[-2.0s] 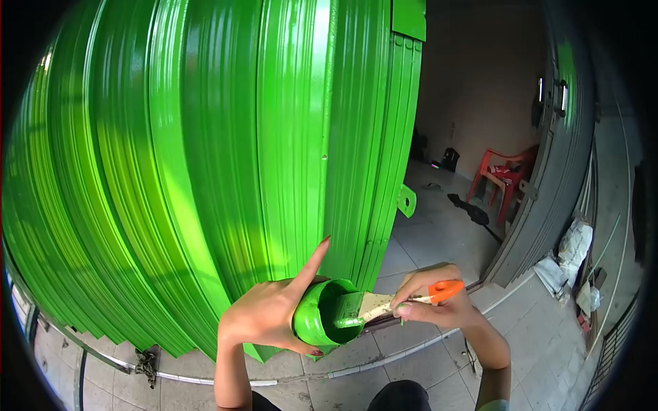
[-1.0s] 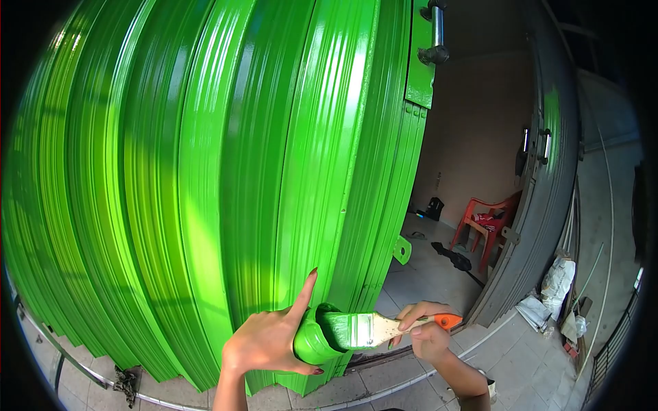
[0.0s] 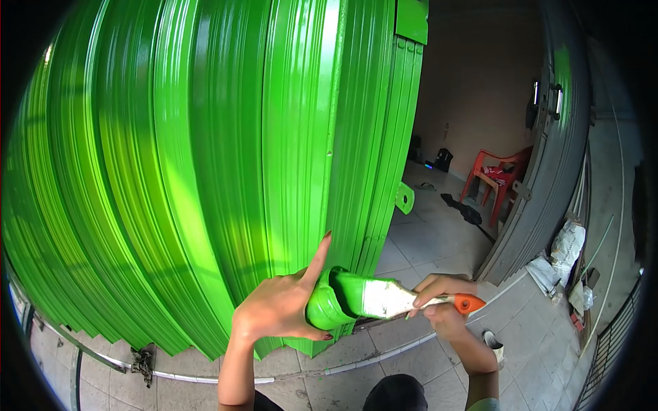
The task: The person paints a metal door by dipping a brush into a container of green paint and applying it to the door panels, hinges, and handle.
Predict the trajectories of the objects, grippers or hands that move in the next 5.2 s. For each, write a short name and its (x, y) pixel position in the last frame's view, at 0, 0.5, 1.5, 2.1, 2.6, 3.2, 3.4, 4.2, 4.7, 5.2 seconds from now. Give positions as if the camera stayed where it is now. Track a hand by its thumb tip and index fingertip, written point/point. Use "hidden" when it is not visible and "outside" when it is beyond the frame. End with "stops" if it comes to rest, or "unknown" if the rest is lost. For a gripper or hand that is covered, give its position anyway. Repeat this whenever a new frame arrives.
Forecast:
green paint container: (330, 301) (330, 303) (335, 297) (340, 281) stops
paintbrush with orange-tipped handle: (404, 300) (401, 305) (416, 297) (426, 239) (460, 46) (454, 65) (454, 43) (431, 34) (434, 25) (427, 63)
left hand: (325, 335)/(325, 238) (324, 337)/(327, 239) (334, 335)/(323, 235) (342, 320)/(314, 214) (349, 319)/(307, 215) (345, 322)/(308, 217) stops
right hand: (426, 309)/(416, 303) (419, 322)/(409, 313) (435, 312)/(422, 300) (460, 232)/(445, 227) (472, 50)/(465, 40) (463, 65)/(456, 60) (462, 46)/(456, 39) (440, 37)/(436, 31) (442, 29)/(438, 24) (431, 67)/(429, 63)

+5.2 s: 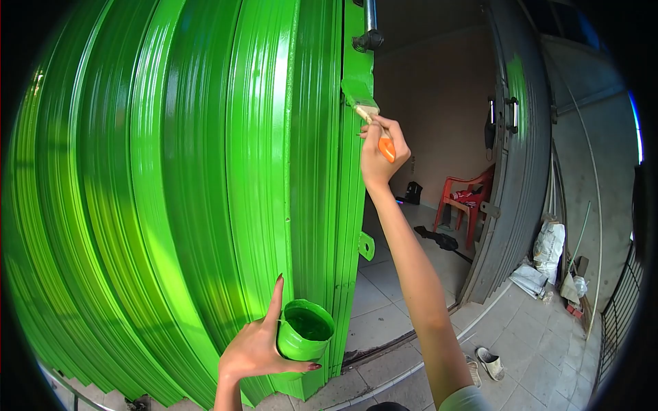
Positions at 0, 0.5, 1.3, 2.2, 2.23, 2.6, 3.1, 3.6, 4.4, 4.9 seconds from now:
paintbrush with orange-tipped handle: (371, 119) (380, 99) (386, 109) (391, 86) (386, 87) (392, 96) (378, 82) (381, 102) (397, 102) (389, 233)
right hand: (375, 122)/(373, 119) (388, 100)/(383, 97) (394, 112)/(388, 110) (397, 90)/(392, 86) (395, 93)/(389, 90) (402, 97)/(394, 94) (389, 84)/(382, 80) (391, 99)/(383, 97) (406, 105)/(397, 103) (390, 231)/(394, 234)

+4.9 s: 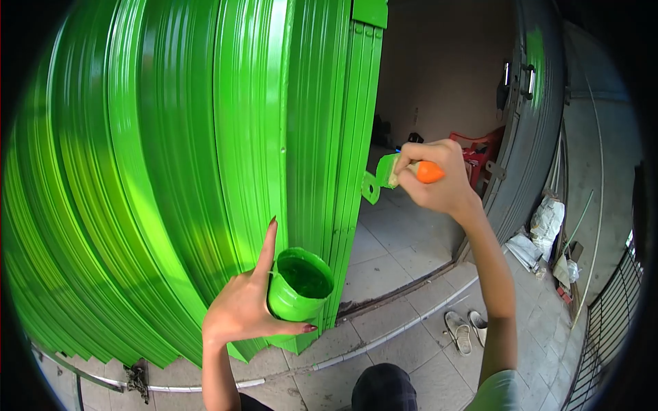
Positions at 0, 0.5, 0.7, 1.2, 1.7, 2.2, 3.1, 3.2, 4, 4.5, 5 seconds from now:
green paint container: (300, 286) (276, 289) (266, 289) (261, 295) (263, 294) (264, 288) (262, 288) (264, 289) (274, 292) stops
paintbrush with orange-tipped handle: (404, 171) (331, 190) (331, 197) (332, 194) (358, 211) (362, 234) (352, 230) (356, 222) (348, 214) (350, 229) (361, 174)
left hand: (310, 324)/(268, 222) (289, 332)/(243, 218) (281, 332)/(231, 217) (278, 335)/(227, 216) (280, 336)/(231, 219) (279, 331)/(231, 217) (276, 331)/(226, 216) (275, 330)/(226, 216) (286, 331)/(237, 217) (284, 330)/(240, 218) (288, 330)/(243, 217)
right hand: (405, 168)/(409, 172) (335, 193)/(354, 189) (340, 198)/(356, 193) (331, 198)/(352, 195) (348, 220)/(358, 212) (361, 253)/(366, 253) (345, 246)/(352, 244) (349, 240)/(357, 237) (347, 220)/(356, 210) (350, 245)/(355, 243) (358, 181)/(367, 180)

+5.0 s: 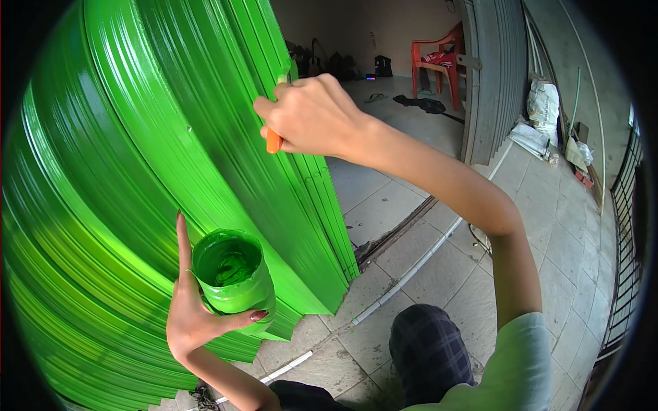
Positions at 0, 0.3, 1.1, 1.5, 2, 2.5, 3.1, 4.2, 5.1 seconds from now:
green paint container: (233, 275) (232, 270) (232, 271) (234, 270) (234, 268) (278, 269) (309, 270) (263, 319) (315, 224)
paintbrush with orange-tipped handle: (278, 113) (356, 131) (331, 174) (344, 148) (386, 108) (378, 122) (354, 124) (372, 125) (344, 105)
left hand: (260, 311)/(178, 215) (261, 305)/(175, 214) (261, 307)/(175, 215) (263, 305)/(175, 214) (263, 304)/(176, 211) (316, 303)/(189, 217) (343, 297)/(230, 240) (295, 355)/(227, 273) (366, 227)/(245, 216)
right hand: (278, 122)/(287, 116) (349, 143)/(354, 138) (331, 199)/(338, 190) (346, 164)/(354, 159) (391, 100)/(385, 106) (412, 122)/(391, 122) (374, 124)/(363, 119) (384, 123)/(376, 122) (361, 95)/(346, 96)

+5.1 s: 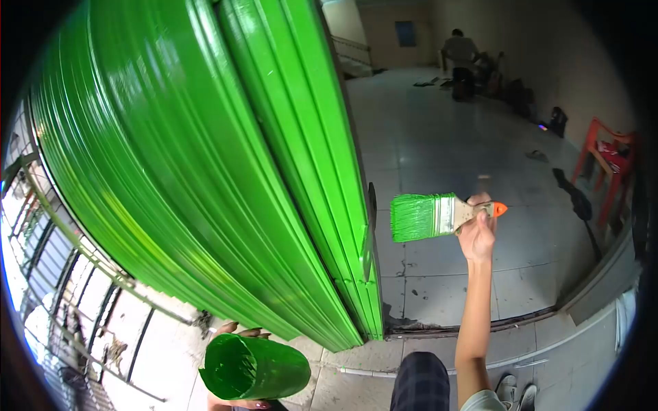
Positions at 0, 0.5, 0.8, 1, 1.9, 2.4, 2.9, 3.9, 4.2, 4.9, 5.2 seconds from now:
green paint container: (254, 368) (280, 396) outside outside (327, 396) outside outside outside (339, 409) outside outside
paintbrush with orange-tipped handle: (454, 214) (438, 239) (412, 208) (429, 187) (446, 304) (440, 202) (438, 330) (414, 336) (400, 339) (456, 260) (412, 214)
left hand: (278, 405)/(222, 314) outside/(234, 363) outside/(236, 390) outside/(240, 386) outside/(309, 379) outside/(332, 401) outside/(324, 403) outside/(324, 398) outside/(325, 394) outside/(325, 399) outside/(319, 406)
right hand: (483, 216)/(468, 200) (463, 242)/(447, 227) (430, 202)/(422, 193) (443, 184)/(437, 176) (454, 318)/(457, 310) (458, 202)/(452, 191) (437, 335)/(444, 332) (429, 351)/(423, 344) (419, 370)/(414, 357) (473, 264)/(467, 251) (431, 206)/(424, 198)

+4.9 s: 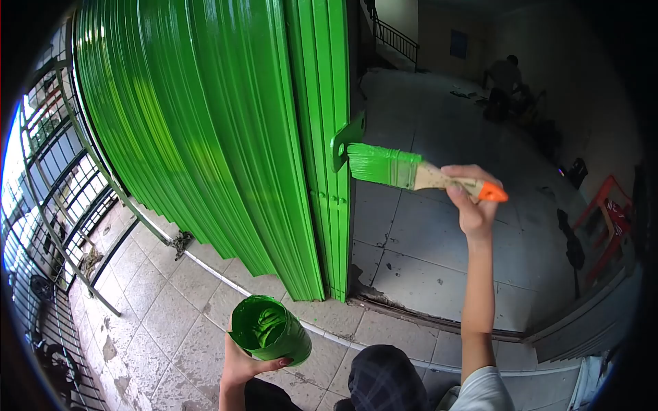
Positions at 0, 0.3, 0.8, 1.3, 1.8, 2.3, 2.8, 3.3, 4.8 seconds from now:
green paint container: (269, 332) (265, 339) (259, 338) (270, 334) (269, 335) (270, 335) (274, 334) (272, 333) (262, 320)
paintbrush with orange-tipped handle: (427, 176) (400, 150) (419, 124) (431, 165) (393, 240) (387, 231) (426, 182) (403, 206) (293, 321)
left hand: (291, 361)/(265, 313) (286, 367)/(255, 316) (277, 363)/(249, 322) (289, 359)/(260, 316) (285, 360)/(260, 322) (285, 362)/(259, 321) (290, 360)/(266, 321) (288, 359)/(264, 320) (276, 331)/(237, 304)
right hand: (444, 184)/(439, 170) (419, 147)/(414, 140) (433, 125)/(427, 119) (438, 179)/(440, 167) (400, 253)/(399, 249) (395, 249)/(390, 242) (444, 180)/(439, 174) (418, 203)/(413, 203) (295, 340)/(289, 320)

